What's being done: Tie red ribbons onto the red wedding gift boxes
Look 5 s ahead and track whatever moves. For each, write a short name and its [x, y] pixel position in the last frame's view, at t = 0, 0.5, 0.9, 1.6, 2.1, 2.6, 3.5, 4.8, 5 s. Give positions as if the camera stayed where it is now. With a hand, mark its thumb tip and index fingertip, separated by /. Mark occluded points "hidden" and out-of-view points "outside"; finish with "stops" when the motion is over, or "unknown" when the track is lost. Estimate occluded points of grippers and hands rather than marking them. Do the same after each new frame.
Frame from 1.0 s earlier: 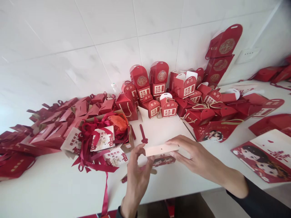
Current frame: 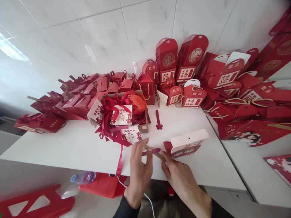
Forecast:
tan handle strap with gold stud: [157, 154] [156, 155] [162, 158] [168, 175] [172, 179] [177, 177] [209, 179] [214, 181] [213, 180]
tan handle strap: [146, 146] [142, 148] [157, 140] stops
straight maroon handle strap: [150, 152] [146, 156] [146, 152] [142, 151] [139, 151] stops
left hand: [149, 149]/[150, 139] [134, 152]/[137, 149] [144, 158]/[147, 155] [151, 151]/[157, 146] [160, 163]/[166, 161] [160, 163]/[165, 162] [177, 181]/[183, 179] [179, 173]/[180, 179] [181, 172]/[180, 180]
right hand: [164, 162]/[161, 153] [165, 164]/[164, 165] [166, 172]/[167, 179] [171, 187]/[178, 200] [176, 191]/[187, 204] [186, 188]/[200, 199] [187, 178]/[185, 179] [184, 174]/[185, 177] [183, 175]/[183, 176]

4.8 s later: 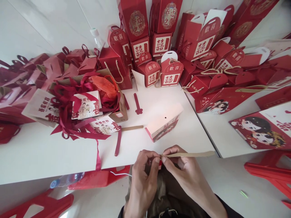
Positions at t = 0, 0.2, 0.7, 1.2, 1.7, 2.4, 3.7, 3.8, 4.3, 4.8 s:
white and red gift box with cartoon couple: [164, 123] [164, 123] [164, 123] [167, 124] [168, 129] [170, 133] [169, 137] [169, 137] [173, 137] [177, 137]
tan handle strap with gold stud: [188, 155] [188, 154] [184, 187] [215, 175] [252, 166] [213, 170] [193, 158] [193, 157] [204, 117] [193, 132]
left hand: [157, 156]/[159, 160] [158, 155]/[159, 161] [161, 156]/[161, 163] [145, 141]/[148, 130] [164, 127]/[150, 98] [166, 131]/[169, 126] [174, 136]/[172, 133] [176, 135]/[172, 134] [174, 139]/[175, 139] [178, 146]/[178, 145]
right hand: [162, 156]/[163, 157] [161, 156]/[162, 156] [166, 167]/[165, 167] [184, 149]/[185, 150] [200, 140]/[198, 140] [192, 146]/[189, 141] [183, 133]/[183, 133] [183, 133]/[183, 133] [204, 122]/[215, 98] [191, 125]/[181, 122]

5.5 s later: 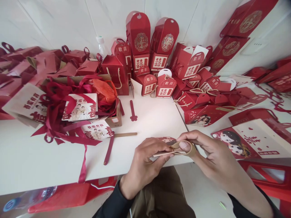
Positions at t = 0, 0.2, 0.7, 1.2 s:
tan handle strap with gold stud: [184, 148] [184, 151] [183, 157] [184, 160]
right hand: [180, 143]/[177, 145] [179, 146]/[177, 147] [178, 153]/[177, 152] [178, 155]/[177, 154]

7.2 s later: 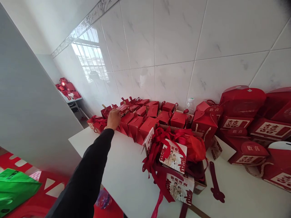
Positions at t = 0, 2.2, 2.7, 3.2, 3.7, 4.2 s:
white and red gift box with cartoon couple: [122, 110] [129, 109] hidden hidden hidden hidden
curled maroon handle strap: hidden hidden hidden [224, 171] outside outside
left hand: [124, 111]/[122, 109] [129, 109]/[130, 106] [201, 154]/[215, 154] [216, 149]/[220, 154] outside outside

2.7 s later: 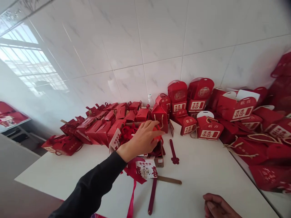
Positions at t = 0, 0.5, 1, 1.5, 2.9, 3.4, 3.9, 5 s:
curled maroon handle strap: hidden [169, 144] [226, 194] [236, 204] outside outside [236, 209] [222, 195]
left hand: [156, 138]/[165, 135] [162, 131]/[166, 134] [224, 203]/[224, 199] [236, 217]/[222, 207] outside outside [224, 212]/[218, 215] outside

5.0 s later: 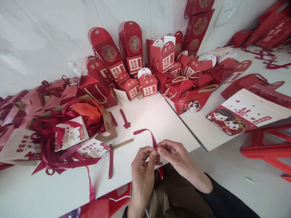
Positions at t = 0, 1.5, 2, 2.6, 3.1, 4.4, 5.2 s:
curled maroon handle strap: [152, 137] [160, 143] [158, 139] [152, 136] [151, 142] [170, 141] outside
left hand: [156, 150]/[155, 152] [154, 150]/[155, 152] [157, 150]/[157, 153] [156, 151]/[156, 151] [154, 149]/[157, 154] [166, 151]/[163, 152] [248, 104]/[253, 80]
right hand: [156, 147]/[157, 154] [156, 153]/[155, 153] [158, 149]/[154, 146] [158, 148]/[156, 155] [159, 149]/[155, 151] [166, 148]/[164, 150] outside/[287, 121]

